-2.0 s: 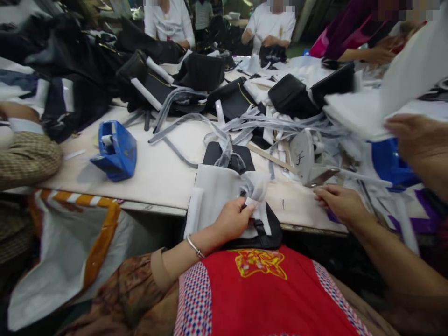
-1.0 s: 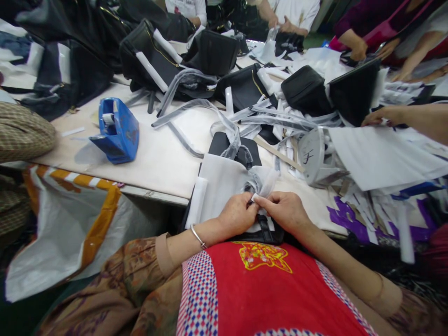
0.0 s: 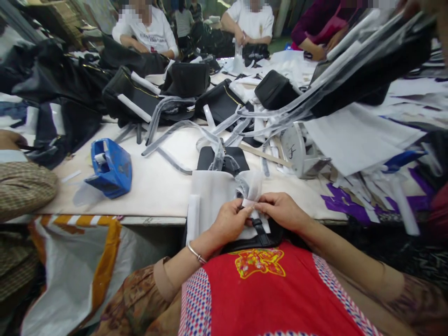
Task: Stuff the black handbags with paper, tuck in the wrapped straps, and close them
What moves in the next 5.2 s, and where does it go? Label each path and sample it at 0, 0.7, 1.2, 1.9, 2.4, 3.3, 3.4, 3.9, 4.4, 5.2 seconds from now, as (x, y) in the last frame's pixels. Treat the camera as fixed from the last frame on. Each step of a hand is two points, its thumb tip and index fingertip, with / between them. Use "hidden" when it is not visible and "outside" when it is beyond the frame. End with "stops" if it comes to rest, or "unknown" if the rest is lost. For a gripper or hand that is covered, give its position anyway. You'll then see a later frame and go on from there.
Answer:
coiled plastic-wrapped bag strap: (244, 191) (246, 187) (245, 189) (238, 205) stops
long plastic-wrapped bag strap: (218, 151) (218, 151) (218, 151) (208, 142) (216, 146) (229, 153) (229, 154) (270, 147) (237, 140) (206, 145)
left hand: (253, 209)/(256, 211) (253, 207)/(255, 211) (254, 216)/(253, 206) (221, 150)/(216, 158) (219, 158)/(221, 159) (203, 151)/(205, 154) (203, 151)/(204, 154) (204, 152)/(205, 156) (227, 151)/(232, 165) (215, 173)/(217, 178)
right hand: (255, 206)/(258, 214) (261, 197)/(253, 196) (254, 198)/(252, 195) (250, 200)/(243, 202) (222, 134)/(219, 140) (226, 153)/(227, 147) (226, 170)/(226, 161) (305, 193)/(273, 191) (218, 86)/(216, 80) (222, 181)/(219, 187)

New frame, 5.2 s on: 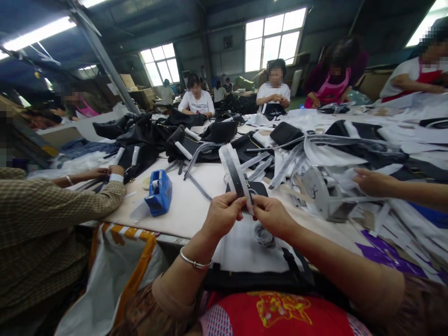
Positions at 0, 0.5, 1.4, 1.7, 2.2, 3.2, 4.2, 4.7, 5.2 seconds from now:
long plastic-wrapped bag strap: (237, 179) (246, 186) (247, 184) (238, 185) (246, 190) (244, 196) (243, 201) (240, 202) (237, 203)
left hand: (246, 200)/(247, 204) (253, 210)/(248, 212) (247, 214)/(246, 211) (245, 210)/(241, 216) (248, 225)/(250, 229) (249, 230)/(251, 236) (249, 229)/(248, 232) (244, 217)/(240, 226) (240, 216)/(237, 226)
right hand: (250, 208)/(247, 213) (256, 209)/(250, 217) (246, 211)/(248, 215) (246, 218)/(245, 223) (248, 213)/(258, 220) (248, 216)/(258, 222) (246, 214)/(256, 222) (245, 225)/(255, 232) (239, 221)/(245, 227)

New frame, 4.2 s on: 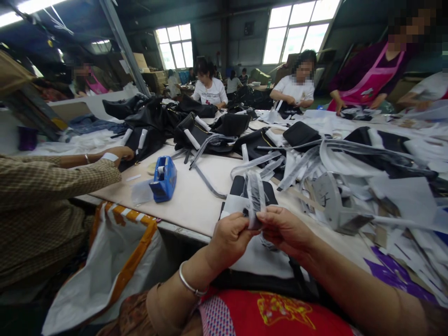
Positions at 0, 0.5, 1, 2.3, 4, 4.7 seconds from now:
white foam sleeve: hidden hidden hidden (235, 203) (241, 230) (241, 232)
left hand: (257, 230)/(256, 233) (254, 218)/(248, 226) (250, 216)/(244, 225) (250, 214)/(243, 221) (235, 241)/(230, 243) (236, 237)/(234, 245)
right hand: (258, 214)/(265, 224) (254, 226)/(263, 234) (247, 221)/(253, 227) (248, 198)/(256, 205) (240, 226)/(247, 223) (237, 236)/(239, 235)

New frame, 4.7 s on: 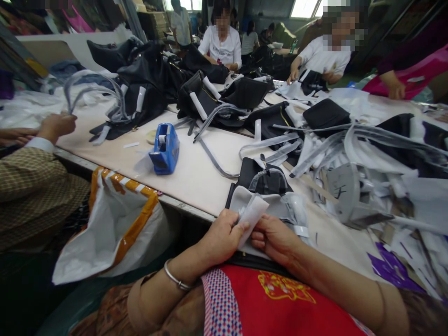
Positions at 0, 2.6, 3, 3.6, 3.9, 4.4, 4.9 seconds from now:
white adhesive paper strip: hidden hidden hidden (369, 233) (338, 230) (333, 217) (330, 220)
right hand: (247, 221)/(248, 220) (388, 238)/(390, 237) (400, 237)/(392, 240) (355, 242)/(345, 242) (358, 237)/(348, 231) (342, 227)/(338, 229) (340, 227)/(335, 230)

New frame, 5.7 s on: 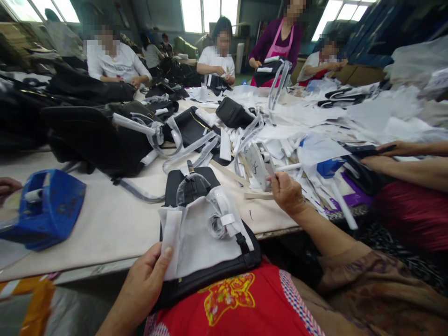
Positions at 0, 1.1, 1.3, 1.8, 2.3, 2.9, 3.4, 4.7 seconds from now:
long plastic-wrapped bag strap: (188, 184) (184, 186) (182, 187) (183, 188) (178, 195) (164, 202) (159, 205) (167, 201)
white foam sleeve: (171, 238) (170, 238) (169, 238) (165, 240) (160, 240) (164, 244) (162, 242) (167, 242)
white adhesive paper strip: (258, 195) (271, 177) (276, 193) (196, 230) (186, 255) (190, 270) (180, 276) (180, 249)
left hand: (173, 250)/(177, 246) (171, 251)/(177, 247) (171, 251)/(177, 248) (166, 252)/(175, 253) (158, 254)/(160, 241) (164, 262)/(150, 239) (163, 260)/(145, 237) (161, 258)/(171, 256)
right hand: (271, 179)/(270, 177) (260, 178)/(262, 177) (258, 179)/(257, 178) (193, 241)/(203, 241) (199, 256)/(195, 262) (166, 259)/(164, 257) (153, 255)/(159, 250) (179, 259)/(179, 247)

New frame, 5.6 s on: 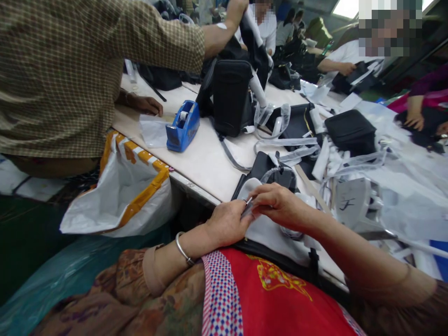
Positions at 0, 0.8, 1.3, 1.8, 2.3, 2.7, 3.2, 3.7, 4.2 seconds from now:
long plastic-wrapped bag strap: (275, 174) (274, 175) (274, 173) (274, 173) (272, 174) (276, 174) (289, 173) stops
white foam sleeve: (248, 206) (248, 212) (250, 209) (250, 209) (249, 210) (251, 210) (262, 204) (258, 202) (257, 203)
white adhesive paper strip: (249, 201) (250, 202) (252, 204) (250, 205) (250, 211) (251, 211) (254, 207) stops
right hand: (255, 209)/(253, 216) (253, 205)/(249, 209) (256, 206)/(251, 201) (252, 206)/(252, 211) (254, 215)/(252, 213) (260, 217)/(252, 215) (287, 211)/(278, 200) (392, 217)/(391, 224) (391, 236)/(390, 244)

